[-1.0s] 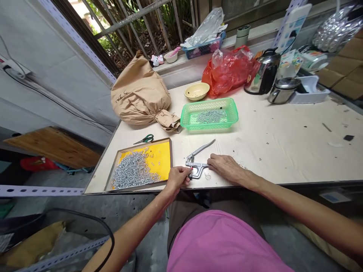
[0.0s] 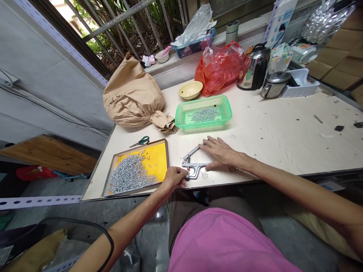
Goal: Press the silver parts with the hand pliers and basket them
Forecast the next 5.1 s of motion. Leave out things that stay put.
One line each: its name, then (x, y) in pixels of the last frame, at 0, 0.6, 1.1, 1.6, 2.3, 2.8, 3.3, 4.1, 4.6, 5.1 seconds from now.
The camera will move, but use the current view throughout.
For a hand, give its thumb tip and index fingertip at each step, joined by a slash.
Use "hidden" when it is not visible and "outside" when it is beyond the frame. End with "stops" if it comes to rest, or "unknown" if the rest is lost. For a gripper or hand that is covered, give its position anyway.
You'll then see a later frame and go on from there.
silver hand press pliers: (194, 163) (194, 163) (203, 162) (204, 160) (192, 165) (193, 160) (189, 166) (187, 164) (190, 169) (190, 169)
left hand: (190, 171)/(188, 176) (189, 170)/(186, 175) (204, 168)/(205, 153) (204, 163)/(203, 161) (222, 182)/(220, 168) (220, 183)/(219, 170) (217, 202)/(217, 193) (148, 168)/(150, 171) (178, 172)/(179, 175) (181, 169)/(180, 171)
right hand: (206, 169)/(200, 146) (206, 165)/(206, 155) (211, 169)/(208, 153) (208, 161)/(210, 161) (205, 145)/(207, 146) (188, 175)/(187, 175) unknown

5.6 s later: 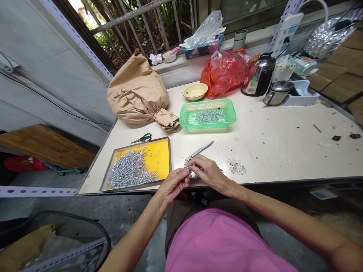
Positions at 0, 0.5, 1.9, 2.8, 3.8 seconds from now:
silver hand press pliers: (195, 163) (197, 166) (196, 166) (207, 162) (194, 164)
left hand: (190, 171)/(188, 173) (193, 171)/(189, 175) (196, 175)/(190, 180) (208, 171)/(207, 156) (222, 182)/(221, 169)
right hand: (192, 166)/(189, 168) (213, 173)/(212, 170) (210, 171)/(204, 154) (214, 170)/(212, 158) (209, 146)/(211, 147)

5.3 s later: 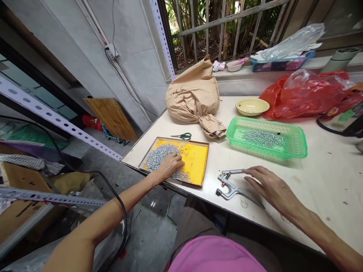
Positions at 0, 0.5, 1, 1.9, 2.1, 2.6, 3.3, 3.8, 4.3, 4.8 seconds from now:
silver hand press pliers: (231, 184) (233, 184) (233, 182) (234, 174) (234, 174) (235, 174) (234, 174) (235, 174) (236, 175) (233, 176)
small silver metal part: hidden hidden hidden (228, 181) (228, 182) (229, 182) (228, 182) (227, 183) (232, 186) (233, 188)
left hand: (183, 165)/(183, 166) (184, 169)/(183, 170) (186, 168)/(186, 170) (233, 180)/(226, 185) (233, 181)/(225, 187) (234, 183)/(226, 187) (231, 183)/(226, 188) (228, 183)/(224, 186) (238, 189)/(233, 190) (234, 193)/(233, 196)
right hand: (248, 178)/(242, 172) (249, 196)/(243, 191) (252, 195)/(246, 192) (256, 181)/(251, 181) (257, 181)/(252, 181) (257, 180)/(252, 181) (255, 180)/(251, 180) (257, 180)/(252, 181) (251, 166)/(246, 164) (242, 157)/(241, 159)

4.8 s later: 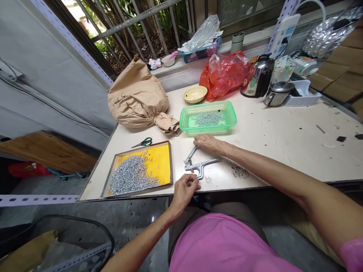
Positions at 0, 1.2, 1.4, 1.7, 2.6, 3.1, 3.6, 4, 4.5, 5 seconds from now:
silver hand press pliers: (197, 164) (199, 165) (199, 165) (199, 166) (201, 166) (201, 167) (201, 167) (210, 163) (211, 161) (200, 167)
left hand: (197, 179)/(198, 182) (218, 180)/(220, 179) (217, 180)/(220, 180) (212, 175)/(213, 177) (196, 176)/(192, 182) (198, 177)/(193, 183) (198, 175)/(194, 173) (210, 170)/(208, 156) (210, 167)/(210, 161) (225, 181)/(228, 175)
right hand: (198, 144)/(199, 147) (210, 146)/(210, 150) (210, 145)/(210, 148) (209, 148)/(208, 149) (216, 169)/(216, 170) (214, 174)/(204, 149) (212, 169)/(212, 159) (218, 170)/(214, 159) (216, 165)/(216, 159) (210, 150)/(209, 150)

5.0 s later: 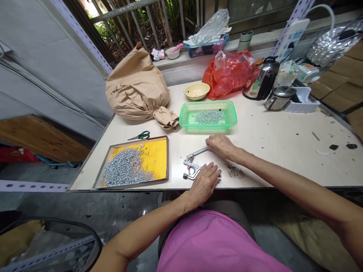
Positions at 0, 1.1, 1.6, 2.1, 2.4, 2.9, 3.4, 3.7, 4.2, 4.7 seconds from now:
silver hand press pliers: (196, 164) (194, 166) (197, 164) (198, 164) (198, 164) (197, 163) (206, 162) (208, 158) (205, 156) (192, 163)
left hand: (220, 180)/(223, 174) (144, 169)/(145, 172) (187, 169)/(185, 172) (194, 173)/(187, 177) (195, 173)/(187, 177) (195, 173)/(186, 178) (206, 170)/(207, 155) (207, 166)/(206, 156) (207, 164)/(208, 155) (223, 184)/(222, 170)
right hand: (207, 148)/(207, 148) (198, 133)/(197, 131) (208, 168)/(209, 169) (209, 167)/(209, 168) (207, 170)/(206, 161) (208, 169)/(205, 152) (211, 170)/(207, 155) (213, 164)/(212, 157) (210, 161)/(210, 153) (198, 154)/(198, 155)

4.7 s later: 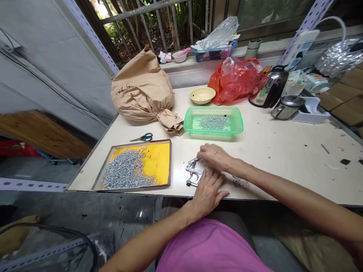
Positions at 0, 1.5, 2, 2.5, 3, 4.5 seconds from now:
silver hand press pliers: (196, 170) (196, 174) (198, 171) (200, 170) (200, 170) (209, 169)
small silver metal part: hidden hidden (161, 155) (191, 175) (191, 177) hidden
left hand: (228, 194)/(227, 179) (145, 148)/(145, 149) (161, 156)/(161, 159) (191, 173)/(188, 180) (194, 177)/(184, 185) (209, 177)/(210, 162)
right hand: (202, 161)/(202, 161) (205, 184)/(204, 185) (212, 180)/(210, 180) (215, 176)/(211, 177) (217, 176)/(213, 178) (215, 178)/(213, 163)

